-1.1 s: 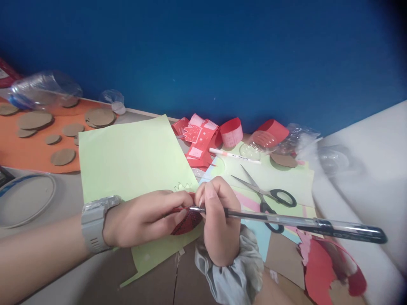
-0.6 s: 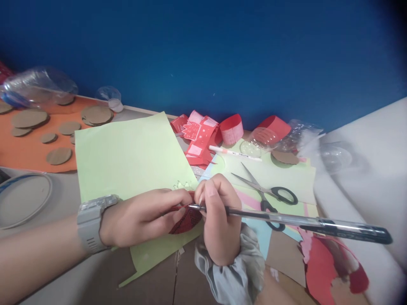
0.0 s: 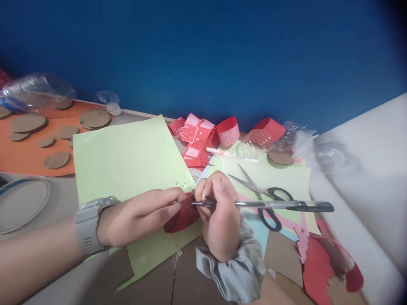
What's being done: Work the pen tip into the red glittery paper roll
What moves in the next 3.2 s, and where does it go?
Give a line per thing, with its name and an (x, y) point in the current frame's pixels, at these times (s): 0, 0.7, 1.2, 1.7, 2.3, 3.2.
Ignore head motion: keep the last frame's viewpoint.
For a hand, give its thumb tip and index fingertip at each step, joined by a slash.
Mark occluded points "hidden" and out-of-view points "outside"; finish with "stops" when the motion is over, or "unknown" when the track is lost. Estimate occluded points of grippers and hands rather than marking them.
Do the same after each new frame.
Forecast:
black ballpoint pen: (261, 204) (261, 207) (267, 213) (265, 210) (264, 210) (269, 214)
left hand: (179, 204)/(179, 219) (178, 206)/(179, 221) (176, 208)/(176, 225) (172, 208)/(182, 219) (176, 210)/(177, 224) (177, 206)/(179, 222)
right hand: (213, 176)/(207, 198) (203, 179)/(204, 199) (198, 183)/(203, 203) (199, 182)/(202, 202) (199, 182)/(203, 203) (202, 183)/(202, 205)

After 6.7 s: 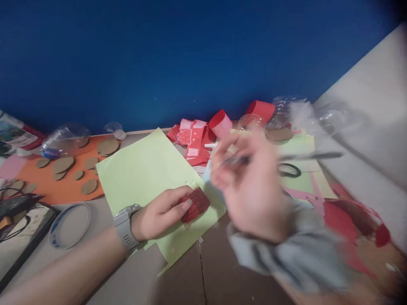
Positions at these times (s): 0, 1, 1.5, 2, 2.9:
black ballpoint pen: (283, 157) (250, 182) (253, 197) (258, 214) (262, 201)
dark red patterned paper roll: (196, 204) (192, 203) (192, 203) (188, 205) (191, 206)
left hand: (193, 200)/(194, 214) (187, 197)/(189, 210) (185, 197)/(186, 208) (189, 194)/(189, 212) (186, 194)/(194, 207)
right hand: (220, 143)/(205, 150) (201, 175)/(206, 193) unknown

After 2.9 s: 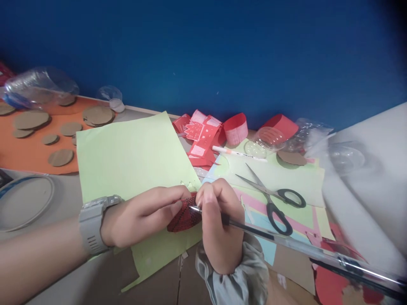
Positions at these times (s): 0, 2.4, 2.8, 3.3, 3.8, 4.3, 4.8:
black ballpoint pen: (289, 242) (315, 276) (278, 212) (289, 212) (284, 213) (282, 213) (286, 217)
dark red patterned paper roll: (185, 216) (188, 208) (187, 211) stops
right hand: (207, 189)/(205, 210) (219, 185)/(207, 205) (206, 180)/(206, 201) (204, 181)/(206, 199) (201, 181)/(209, 201) (201, 181)/(209, 201) (198, 183)/(209, 202)

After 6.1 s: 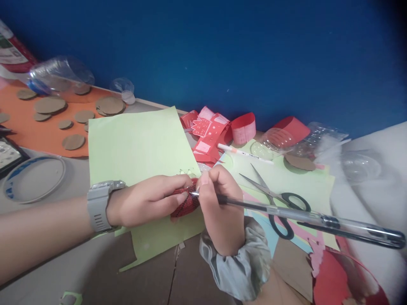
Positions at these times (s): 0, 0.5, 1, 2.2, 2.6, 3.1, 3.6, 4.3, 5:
black ballpoint pen: (289, 214) (285, 214) (283, 216) (285, 214) (305, 232) (286, 220) (285, 220) (284, 208) (283, 205)
right hand: (203, 177)/(212, 195) (203, 174)/(210, 194) (204, 173)/(211, 193) (208, 172)/(211, 193) (212, 175)/(213, 196) (203, 174)/(212, 195) stops

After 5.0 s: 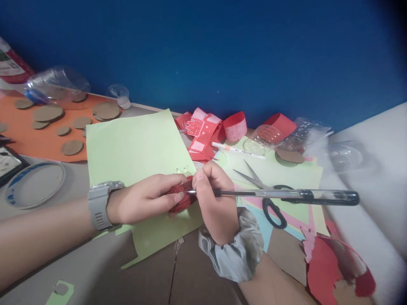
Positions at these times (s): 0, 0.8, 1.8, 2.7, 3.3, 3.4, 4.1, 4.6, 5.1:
black ballpoint pen: (268, 193) (270, 192) (267, 191) (271, 196) (275, 195) (277, 197) (277, 198) (278, 198) (274, 198)

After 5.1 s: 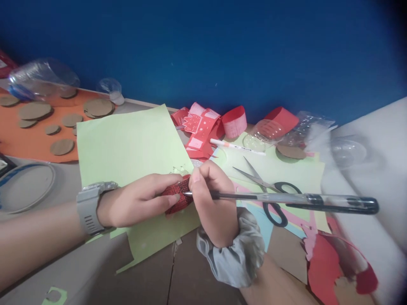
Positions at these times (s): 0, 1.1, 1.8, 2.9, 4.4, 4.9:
black ballpoint pen: (276, 198) (270, 198) (271, 196) (268, 200) (265, 191) (267, 191)
left hand: (181, 196)/(177, 207) (180, 197)/(176, 208) (182, 197)/(177, 210) (181, 198)/(176, 207) (185, 206)/(180, 203) (186, 209)/(181, 202)
right hand: (193, 175)/(205, 192) (193, 172)/(203, 190) (198, 169)/(205, 190) (192, 171)/(201, 190) (199, 167)/(200, 189) (196, 171)/(200, 193)

